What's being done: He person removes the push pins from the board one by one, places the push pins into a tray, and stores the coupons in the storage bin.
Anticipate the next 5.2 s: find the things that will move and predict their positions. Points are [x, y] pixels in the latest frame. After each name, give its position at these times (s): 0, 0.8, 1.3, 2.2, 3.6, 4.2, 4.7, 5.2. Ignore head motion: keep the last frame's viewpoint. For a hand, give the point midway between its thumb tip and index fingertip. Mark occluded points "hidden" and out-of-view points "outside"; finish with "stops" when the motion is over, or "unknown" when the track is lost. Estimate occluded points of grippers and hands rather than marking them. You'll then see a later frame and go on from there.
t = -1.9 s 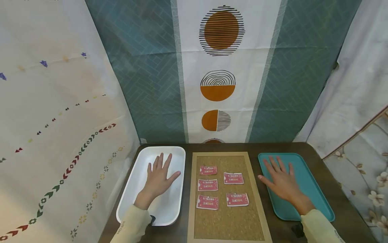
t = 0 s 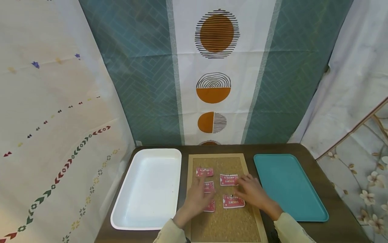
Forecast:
left hand: [209, 182] [222, 196] [226, 198] [226, 201] stops

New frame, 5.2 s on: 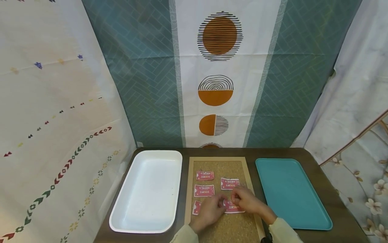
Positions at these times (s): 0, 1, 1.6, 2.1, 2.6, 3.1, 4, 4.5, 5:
pink coupon: [233, 207] [230, 203] [223, 198] [214, 189] [206, 186] [199, 185] [179, 179] [169, 175] [164, 178]
small metal push pin: [234, 200] [239, 194] [247, 193] [258, 193] [264, 193] [269, 194] [272, 195] [274, 194] [275, 196]
left hand: [225, 205] [221, 200] [213, 195] [205, 186] [197, 183] [190, 182] [170, 178] [159, 174] [154, 176]
right hand: [232, 201] [238, 194] [245, 194] [256, 195] [262, 194] [266, 195] [270, 195] [272, 196] [273, 197]

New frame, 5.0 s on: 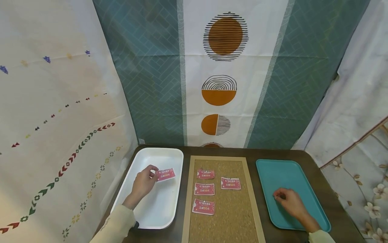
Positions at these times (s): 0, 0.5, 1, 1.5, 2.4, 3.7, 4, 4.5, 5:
pink coupon: [166, 175] [165, 181] [165, 184] [168, 188] stops
left hand: [155, 173] [156, 178] [157, 181] [157, 182] [173, 172] [206, 178] [211, 178] [216, 182] [221, 182]
right hand: [273, 198] [273, 200] [274, 199] [270, 193] [251, 189] [233, 181] [232, 180] stops

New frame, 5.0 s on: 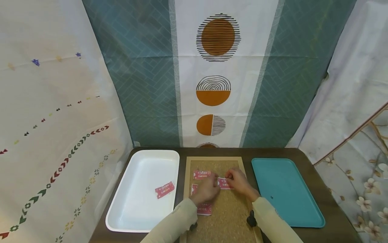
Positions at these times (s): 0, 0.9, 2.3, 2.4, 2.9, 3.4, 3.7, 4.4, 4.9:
pink coupon: [226, 184] [226, 184] [226, 183] [226, 184] [226, 183] [226, 183] [225, 183] [216, 176] [207, 172]
small metal push pin: [226, 178] [226, 178] [227, 178] [227, 178] [227, 177] [226, 176] [229, 175] [234, 177] [242, 178]
left hand: [217, 182] [221, 182] [221, 181] [221, 181] [220, 181] [220, 181] [218, 180] [209, 173] [200, 169]
right hand: [225, 179] [225, 179] [225, 179] [225, 179] [225, 179] [224, 177] [227, 175] [233, 177] [240, 179]

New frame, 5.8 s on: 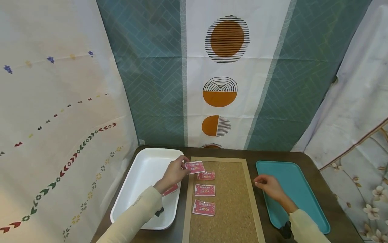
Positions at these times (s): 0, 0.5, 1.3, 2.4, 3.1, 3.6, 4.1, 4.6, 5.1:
pink coupon: [195, 167] [189, 168] [175, 171] [169, 183] stops
small metal push pin: [254, 182] [259, 185] [265, 188] [267, 192] hidden hidden hidden [268, 192] [268, 192]
left hand: [188, 166] [181, 166] [166, 172] [161, 181] [163, 175] [171, 174] [182, 177] [192, 186] [198, 193]
right hand: [254, 183] [257, 186] [264, 190] [265, 193] [259, 186] [249, 185] [240, 187] [231, 188] [216, 192]

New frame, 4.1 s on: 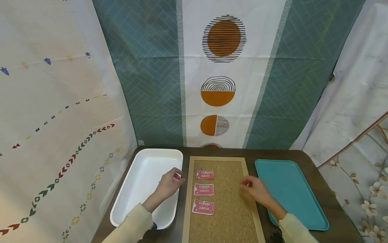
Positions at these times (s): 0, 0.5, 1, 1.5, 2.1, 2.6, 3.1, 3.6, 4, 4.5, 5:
left hand: [181, 177] [191, 185] [197, 193] [197, 196] [197, 201] [197, 203] stops
right hand: [239, 185] [230, 187] [215, 191] [206, 195] [202, 201] stops

